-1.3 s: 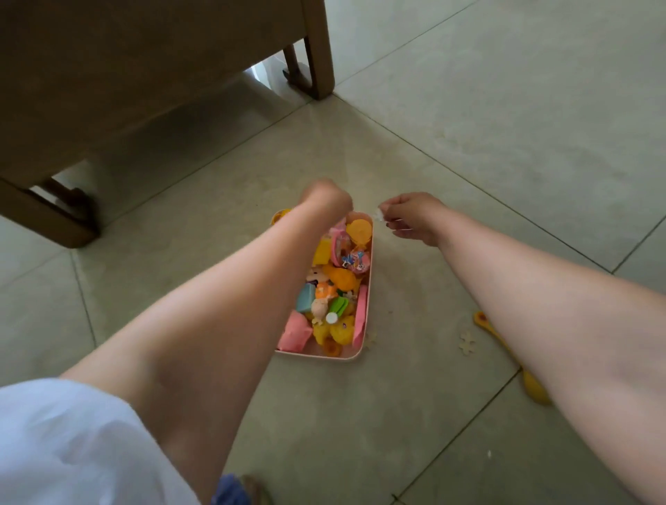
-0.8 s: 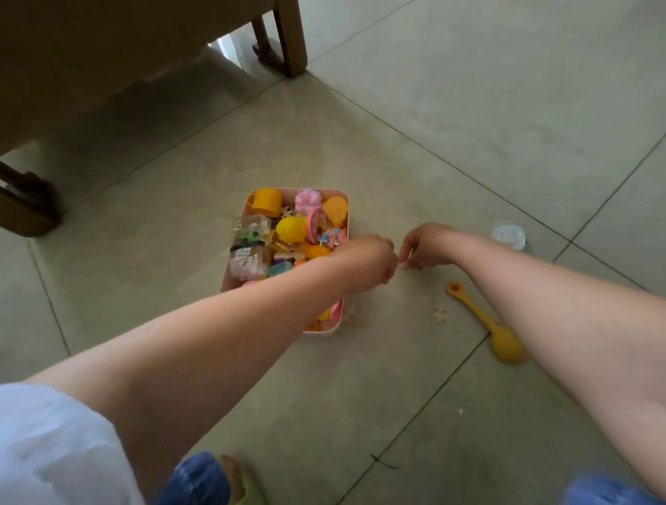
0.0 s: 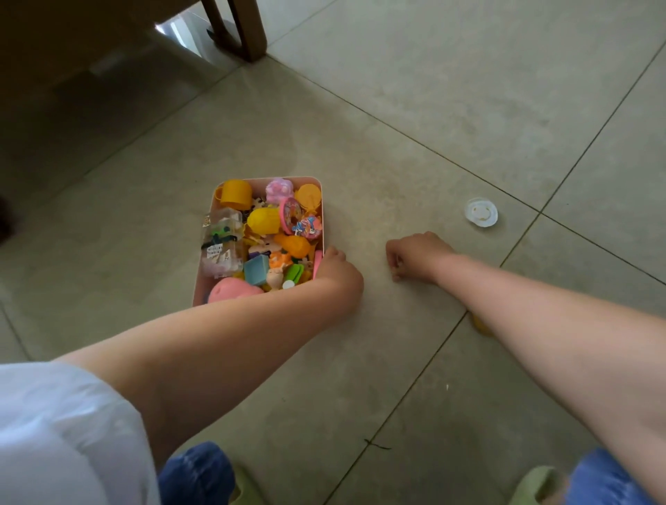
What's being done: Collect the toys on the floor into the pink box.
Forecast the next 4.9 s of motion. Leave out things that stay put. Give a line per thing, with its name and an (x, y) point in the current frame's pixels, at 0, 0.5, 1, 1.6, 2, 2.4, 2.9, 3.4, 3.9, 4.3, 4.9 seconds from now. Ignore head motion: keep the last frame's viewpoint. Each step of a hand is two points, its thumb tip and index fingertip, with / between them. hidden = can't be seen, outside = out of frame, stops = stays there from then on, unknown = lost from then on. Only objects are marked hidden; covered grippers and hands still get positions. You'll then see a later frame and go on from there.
yellow toy spoon: (478, 323) (478, 323) (478, 323) (472, 288) (360, 153) (321, 184) (282, 215) stops
small round white lid: (481, 212) (481, 212) (473, 217) (466, 221) (411, 170) (313, 258) stops
small beige snowflake piece: (367, 226) (332, 183) hidden hidden hidden hidden hidden hidden hidden hidden hidden
small pale yellow snowflake piece: hidden hidden hidden (531, 330) (531, 330) (534, 321) (537, 311) (541, 301) (471, 238) (413, 186) (305, 210)
left hand: (345, 285)/(343, 277) (291, 187)/(282, 191) (394, 203)/(389, 183) (449, 278)/(448, 267) (345, 185)/(348, 172) unknown
right hand: (394, 272)/(391, 264) (334, 181)/(327, 179) (456, 198)/(440, 187) (464, 224)/(466, 212) (396, 150)/(403, 159) (281, 198)/(298, 225) (401, 201)/(403, 207) (538, 300)/(533, 293) (533, 321)/(516, 309) (412, 200)/(409, 196) (312, 210)/(316, 230)

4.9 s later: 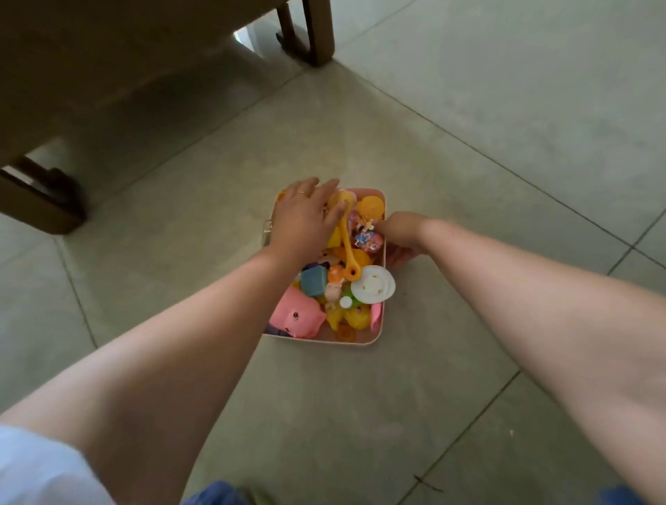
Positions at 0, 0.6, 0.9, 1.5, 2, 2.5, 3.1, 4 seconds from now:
pink box of toys: (325, 267) (335, 218) (327, 174) outside outside outside outside outside
left hand: (340, 199)/(331, 177) (381, 208)/(389, 175) (381, 176)/(393, 125) outside outside outside outside outside
right hand: (376, 225)/(379, 246) (401, 215)/(396, 225) (413, 175)/(399, 195) outside outside outside outside outside

